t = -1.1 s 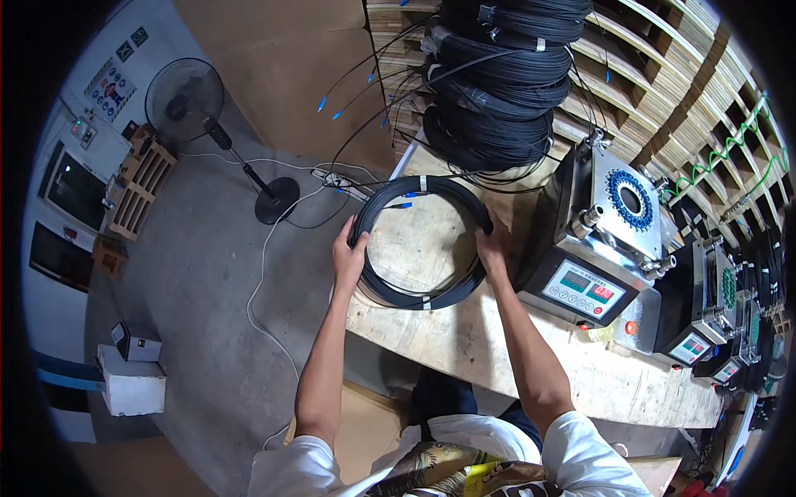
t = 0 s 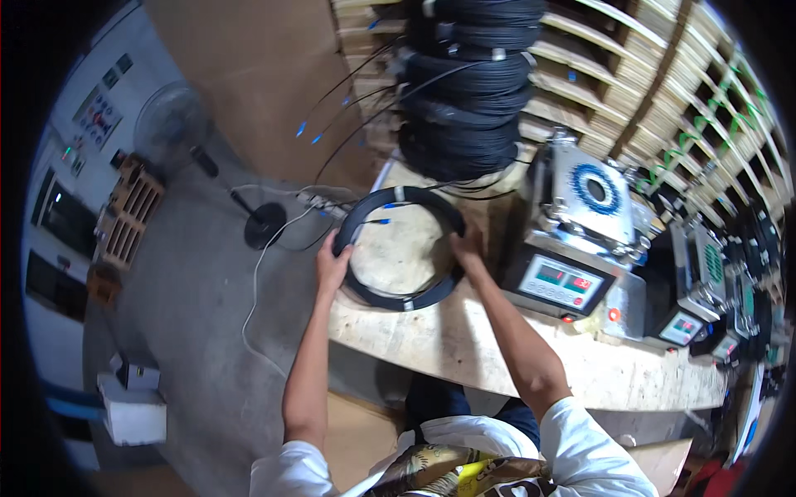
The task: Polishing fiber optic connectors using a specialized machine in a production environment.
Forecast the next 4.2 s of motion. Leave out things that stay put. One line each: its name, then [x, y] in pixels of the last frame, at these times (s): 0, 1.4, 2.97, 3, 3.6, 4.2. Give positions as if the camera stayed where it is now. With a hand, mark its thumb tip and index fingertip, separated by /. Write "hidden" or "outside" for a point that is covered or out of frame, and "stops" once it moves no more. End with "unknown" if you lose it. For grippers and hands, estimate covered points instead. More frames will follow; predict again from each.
black coiled fiber cable with white tape: [400, 247] hidden [565, 338] stops
left hand: [349, 247]/[335, 230] [760, 312]/[757, 310] [774, 352]/[768, 322] [772, 354]/[765, 324] [752, 380]/[742, 385] [733, 358]/[738, 339]
right hand: [453, 233]/[460, 208] [736, 379]/[734, 375] unknown

